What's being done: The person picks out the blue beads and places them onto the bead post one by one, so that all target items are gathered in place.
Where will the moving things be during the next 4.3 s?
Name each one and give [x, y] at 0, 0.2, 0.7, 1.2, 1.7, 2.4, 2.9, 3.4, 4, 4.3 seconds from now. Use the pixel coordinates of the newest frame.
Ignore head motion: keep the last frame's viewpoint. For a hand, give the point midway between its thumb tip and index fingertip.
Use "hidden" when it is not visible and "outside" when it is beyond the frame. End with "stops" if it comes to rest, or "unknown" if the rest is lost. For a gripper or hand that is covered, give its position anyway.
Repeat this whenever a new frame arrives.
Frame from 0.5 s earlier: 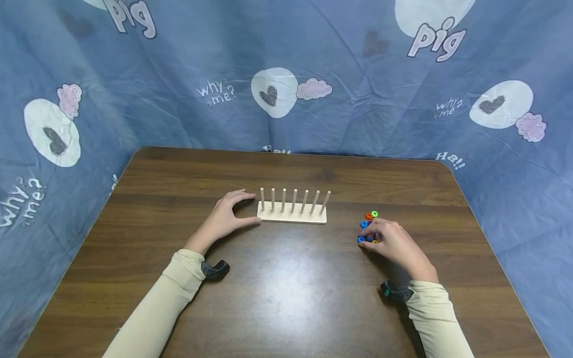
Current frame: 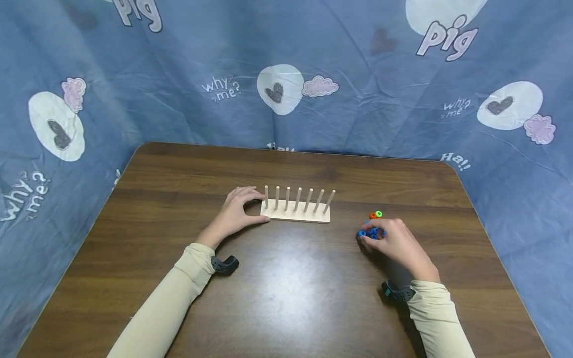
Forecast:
blue ring bead: [362, 234] [359, 230] [349, 217] [337, 208] [320, 201] [288, 189] [265, 188] [266, 188] [265, 191] [267, 204]
right hand: [352, 234] [348, 229] [339, 218] [326, 210] [310, 202] [279, 189] [257, 188] stops

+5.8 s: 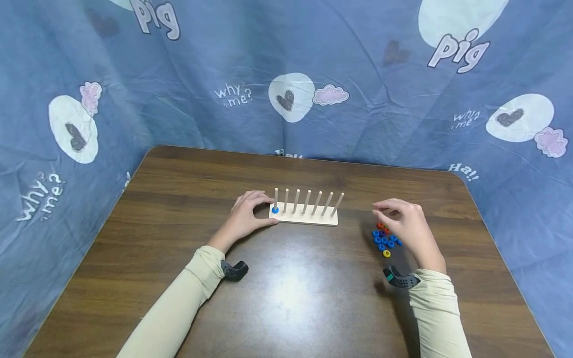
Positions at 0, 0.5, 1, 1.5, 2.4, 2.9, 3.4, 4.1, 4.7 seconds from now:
blue ring bead: [375, 234] [375, 232] [373, 231] [374, 231] [374, 224] [374, 219] [367, 215] [343, 204] [320, 199]
right hand: [364, 209] [367, 229] [364, 231] [364, 231] [363, 224] [363, 220] [355, 216] [333, 205] [309, 200]

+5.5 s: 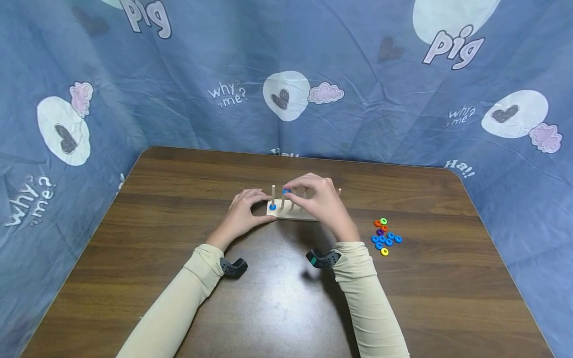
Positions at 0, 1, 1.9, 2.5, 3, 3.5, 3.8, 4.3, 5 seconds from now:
blue ring bead: [286, 191] [278, 190] [276, 191] [274, 210] stops
right hand: [277, 191] [268, 191] [267, 191] [266, 191] [267, 191] [269, 190] [274, 188] [283, 186] [321, 195]

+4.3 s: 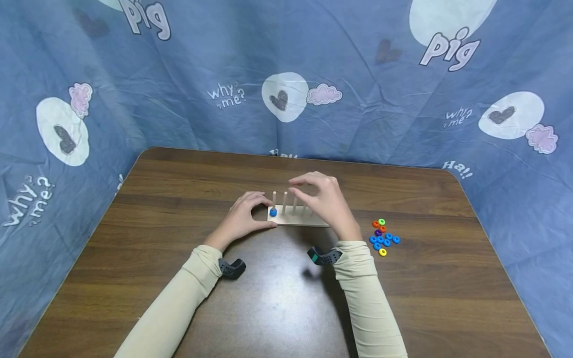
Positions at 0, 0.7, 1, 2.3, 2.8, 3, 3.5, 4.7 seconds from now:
blue ring bead: [397, 240] [397, 240] [397, 240] [397, 240] [394, 240] [393, 239] [392, 231] [382, 222]
right hand: [281, 187] [319, 195] [330, 197] [380, 226] [383, 242] [383, 241] [382, 232] [370, 223]

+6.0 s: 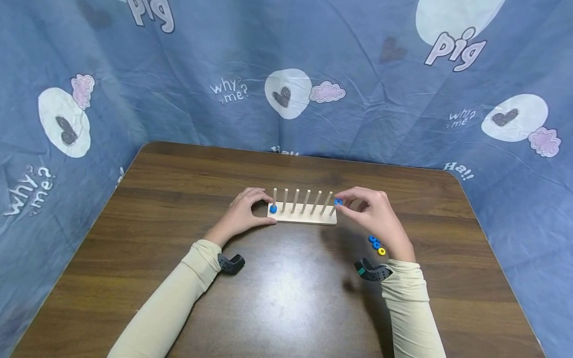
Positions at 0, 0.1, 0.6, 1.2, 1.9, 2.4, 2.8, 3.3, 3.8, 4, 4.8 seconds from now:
blue ring bead: [338, 202] [333, 201] [314, 196] [295, 194] [278, 191] [276, 188] [275, 193] [274, 206] stops
right hand: [327, 204] [321, 202] [302, 199] [284, 195] [267, 191] [266, 189] [265, 190] [265, 190] [266, 189] [266, 189] [270, 188]

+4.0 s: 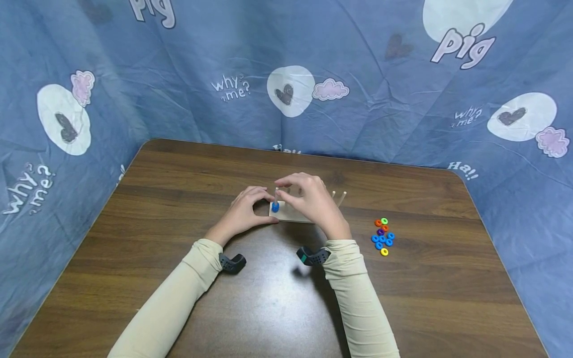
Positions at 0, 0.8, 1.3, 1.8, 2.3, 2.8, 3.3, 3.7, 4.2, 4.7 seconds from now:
right hand: [268, 188] [272, 187] [282, 184] [303, 187] [327, 193] [356, 197] [373, 214] [385, 232] [382, 237] [381, 236]

